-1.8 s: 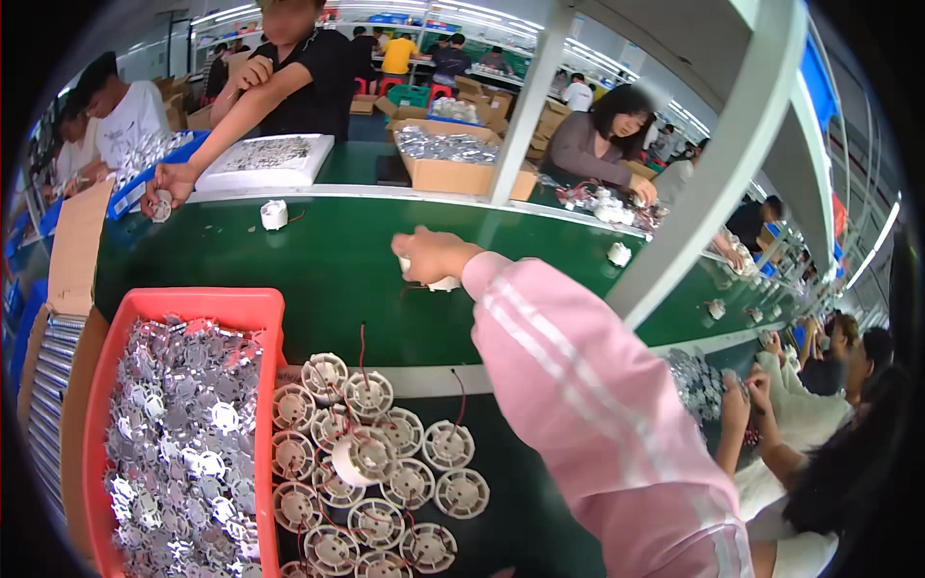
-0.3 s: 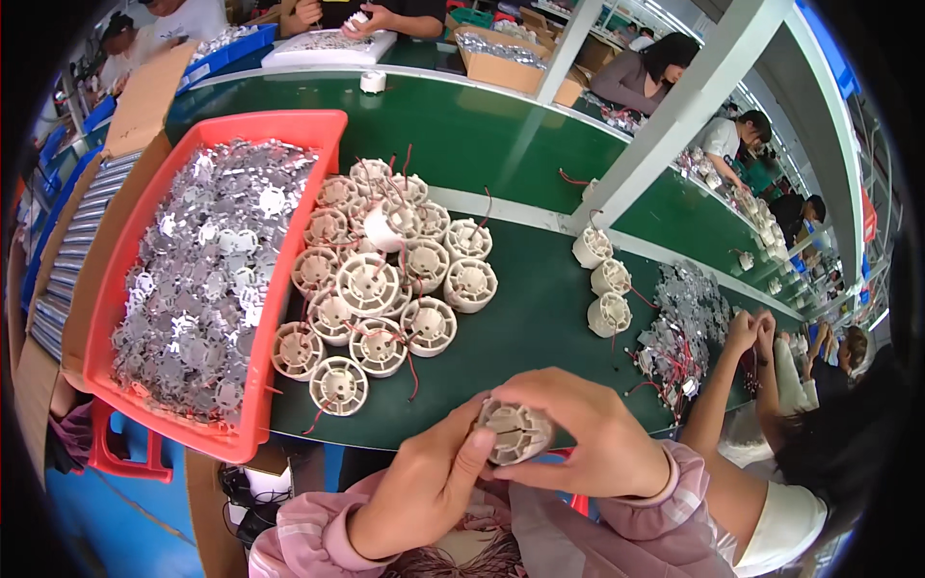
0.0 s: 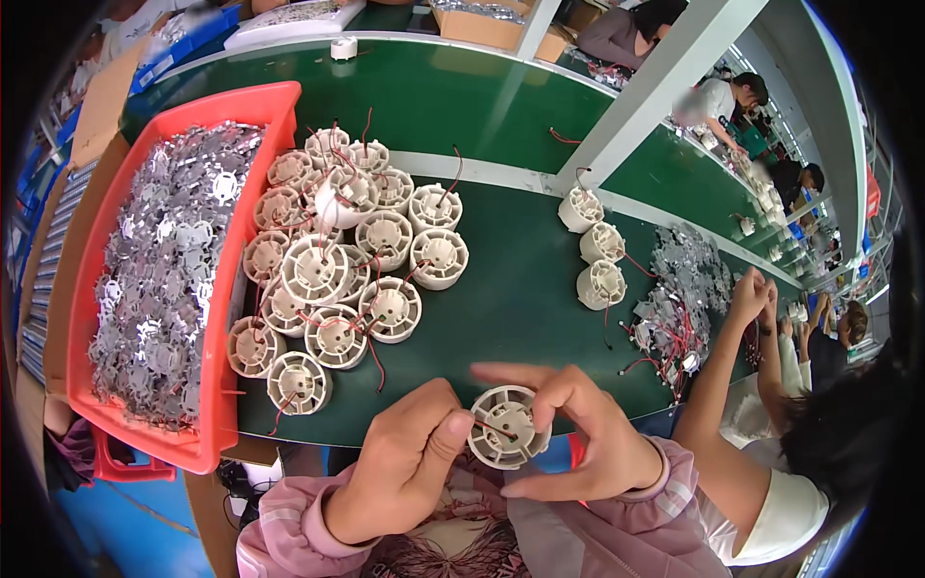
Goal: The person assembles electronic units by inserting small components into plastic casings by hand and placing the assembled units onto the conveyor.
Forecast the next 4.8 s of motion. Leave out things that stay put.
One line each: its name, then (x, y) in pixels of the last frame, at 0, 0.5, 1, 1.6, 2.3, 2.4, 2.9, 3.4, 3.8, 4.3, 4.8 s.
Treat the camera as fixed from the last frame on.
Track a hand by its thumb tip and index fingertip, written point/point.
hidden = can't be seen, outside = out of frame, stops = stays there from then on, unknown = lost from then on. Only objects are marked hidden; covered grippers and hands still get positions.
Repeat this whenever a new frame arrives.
white round plastic casing: (507, 426) (503, 414) (500, 390) (518, 378) (518, 378) (518, 378) (518, 378) (518, 378) (518, 378) (524, 379) (519, 387)
metal plate with battery and wires: hidden hidden hidden hidden (677, 330) (669, 314) (519, 395) (528, 479) (525, 469) (528, 388) (536, 393)
left hand: (475, 419)/(460, 439) (487, 397)/(471, 413) (462, 394)/(446, 401) (467, 421)/(469, 371) (510, 442)/(533, 413) (530, 453)/(558, 428) (542, 426)/(558, 405) (519, 516)/(493, 536) (507, 472)/(478, 509) (497, 424)/(511, 351) (489, 433)/(484, 377)
right hand: (501, 484)/(507, 395) (486, 445)/(491, 367) (543, 400)/(550, 356) (659, 336)/(659, 321) (675, 319)/(678, 311) (684, 311)/(689, 305) (555, 447)/(567, 437) (537, 501)/(515, 441) (531, 487)/(518, 435) (535, 414)/(528, 358) (544, 418)/(532, 366)

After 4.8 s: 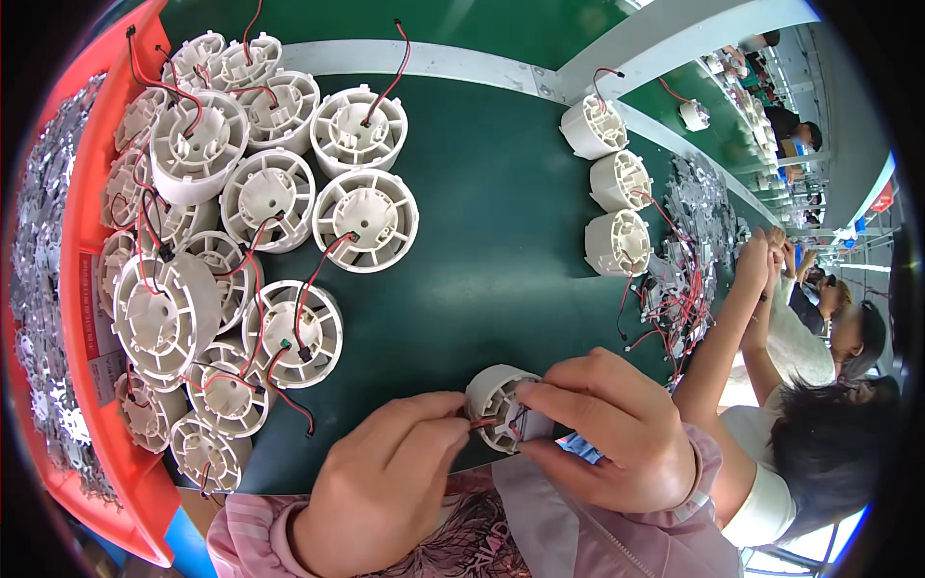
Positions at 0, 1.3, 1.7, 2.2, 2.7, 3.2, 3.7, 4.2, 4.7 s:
white round plastic casing: (503, 407) (520, 411) (520, 410) (524, 408) (515, 416) (494, 422) (570, 546) (563, 527) (549, 520)
metal plate with battery and wires: (526, 416) (528, 416) (528, 406) (523, 402) (522, 426) (513, 411) (580, 516) (567, 514) (531, 474)
left hand: (464, 456)/(453, 397) (494, 453)/(505, 372) (500, 444)/(511, 373) (500, 442)/(503, 367) (491, 453)/(502, 374) (458, 447)/(451, 408) outside (523, 557)/(500, 522) (556, 549)/(551, 480)
right hand: (534, 443)/(525, 391) (536, 452)/(538, 396) (535, 443)/(528, 393) (524, 425)/(514, 363) (521, 432)/(498, 370) (478, 473)/(472, 379) (545, 572)/(525, 510) (530, 569)/(545, 496) outside/(486, 402)

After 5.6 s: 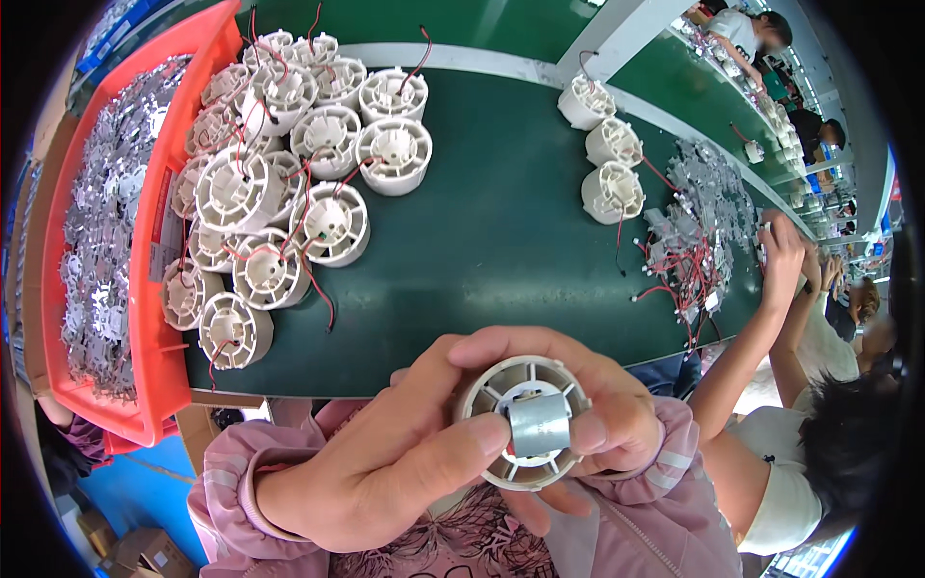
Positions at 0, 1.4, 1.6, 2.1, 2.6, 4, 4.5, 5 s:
white round plastic casing: (525, 423) outside (651, 50) stops
metal plate with battery and wires: (536, 425) hidden (518, 25) stops
white round plastic casing: outside outside outside outside (428, 282) (490, 316) (499, 308) (499, 308)
metal plate with battery and wires: hidden hidden hidden hidden hidden hidden (679, 223) (516, 372)
left hand: (500, 411)/(533, 357) (457, 328)/(467, 293) (456, 329)/(465, 299) (450, 344)/(459, 315) (431, 383)/(335, 314) (433, 319)/(417, 329) (516, 410)/(539, 380) (484, 408)/(495, 424)
right hand: (592, 439)/(447, 348) (495, 31)/(505, 12) outside outside (536, 359)/(421, 315) (557, 304)/(578, 251) (699, 246)/(711, 246) (551, 427)/(561, 393)

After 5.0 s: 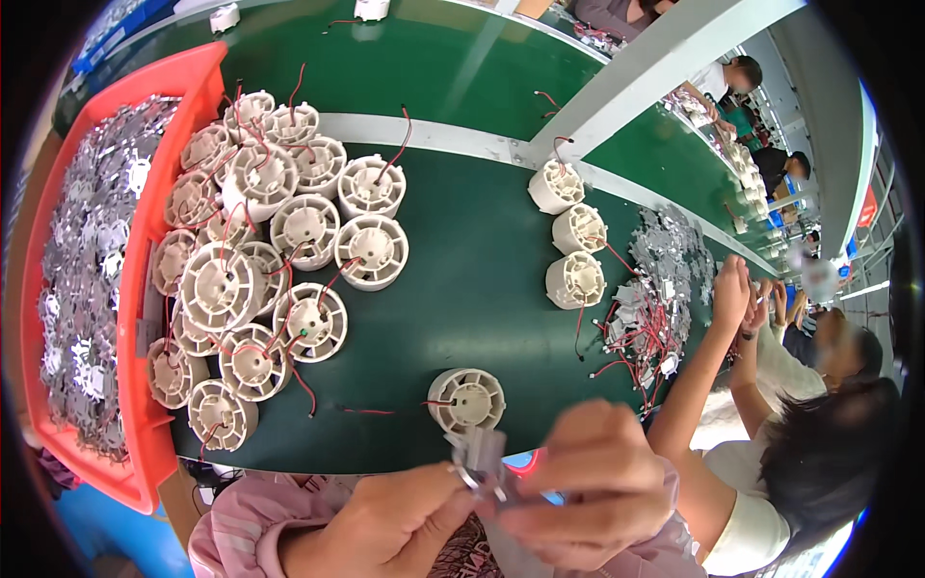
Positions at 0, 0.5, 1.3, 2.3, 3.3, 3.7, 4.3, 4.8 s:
white round plastic casing: (467, 403) (467, 403) (474, 409) (469, 409) (466, 408) (457, 408) (451, 414) (447, 413)
metal plate with battery and wires: (483, 465) (474, 530) (483, 415) (473, 406) (470, 412) (460, 410) (461, 421) (454, 425)
left hand: (456, 494)/(465, 503) (459, 552)/(460, 553) (462, 450)/(460, 375) (470, 437)/(454, 372) (452, 439)/(445, 364) (428, 416)/(427, 366) (432, 427)/(438, 373) (428, 423)/(437, 369)
right hand: (514, 508)/(522, 494) (489, 544)/(463, 500) (492, 442)/(479, 390) (468, 421)/(455, 381) (463, 408)/(460, 373) (478, 412)/(454, 364) (476, 432)/(449, 371) (478, 416)/(443, 369)

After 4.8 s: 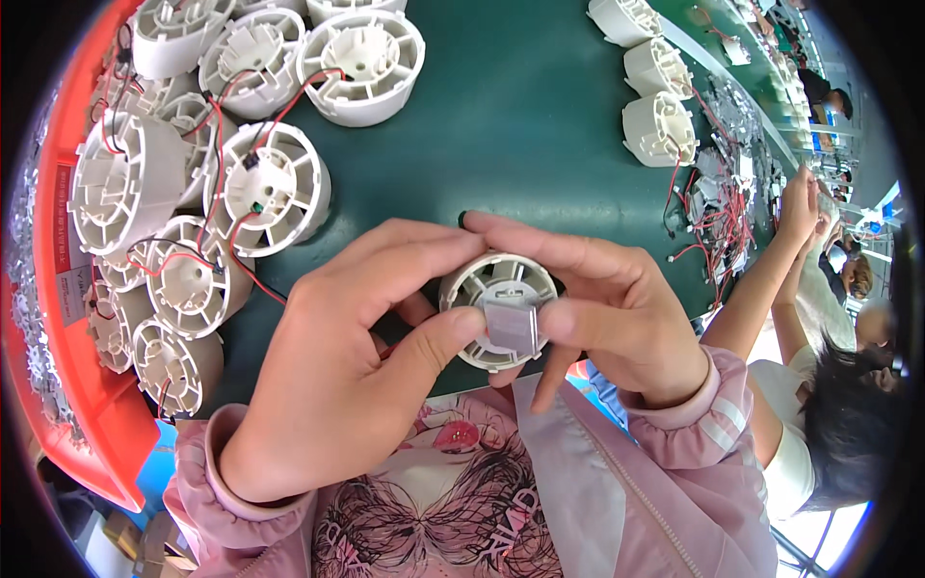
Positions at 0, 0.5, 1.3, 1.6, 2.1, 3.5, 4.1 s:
white round plastic casing: (499, 309) (513, 332) (521, 296) (520, 301) (512, 278) (564, 373) (561, 381)
metal plate with battery and wires: (509, 327) (534, 350) (544, 310) (545, 315) (531, 291) (597, 371) (593, 379)
left hand: (468, 327)/(480, 238) (474, 318)/(488, 240) (470, 326)/(486, 228) (471, 353)/(490, 231) (473, 328)/(485, 216) (573, 466)/(562, 395) (565, 445)/(564, 377)
right hand: (547, 314)/(486, 237) (551, 292)/(492, 228) (543, 339)/(499, 214) (537, 334)/(497, 220) (534, 317)/(489, 205) (520, 509)/(509, 386) (515, 504)/(519, 394)

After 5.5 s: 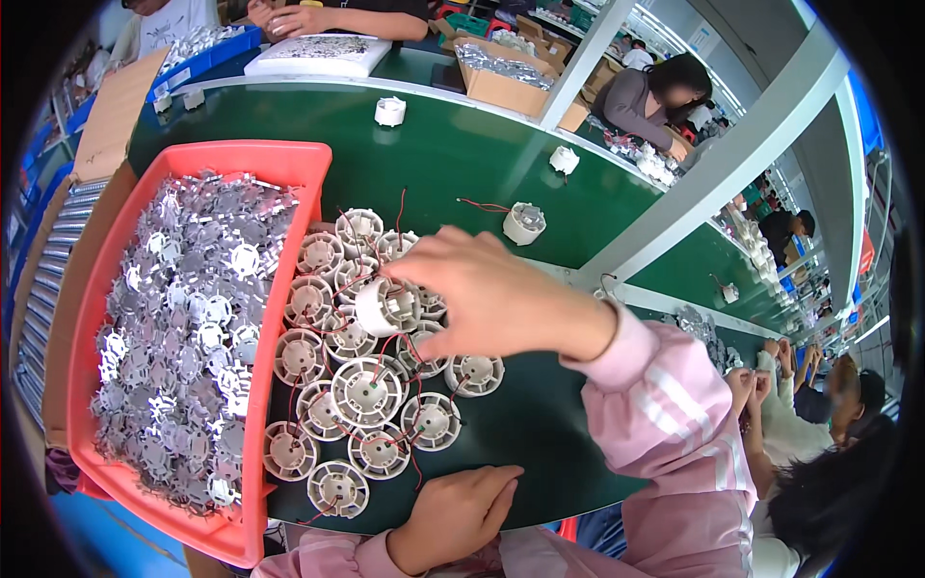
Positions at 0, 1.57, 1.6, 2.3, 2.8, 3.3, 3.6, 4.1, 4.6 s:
white round plastic casing: (387, 306) (532, 482) (535, 480) (544, 473) stops
metal plate with battery and wires: hidden hidden hidden (659, 390) (618, 448) (549, 520) (579, 482) (558, 489) (558, 483)
left hand: (512, 486)/(520, 471) (484, 499)/(480, 504) (479, 497)/(478, 503) (531, 522)/(540, 494) (582, 524)/(579, 486) (535, 521)/(532, 496) (501, 528)/(509, 521) (540, 518)/(534, 456) (542, 515)/(540, 455)
right hand: (429, 333)/(397, 271) (539, 507)/(539, 459) (543, 505)/(544, 459) (703, 404)/(707, 398) (612, 558)/(578, 555) (528, 539)/(555, 501) (571, 503)/(584, 461) (560, 511)/(557, 468) (567, 507)/(557, 462)

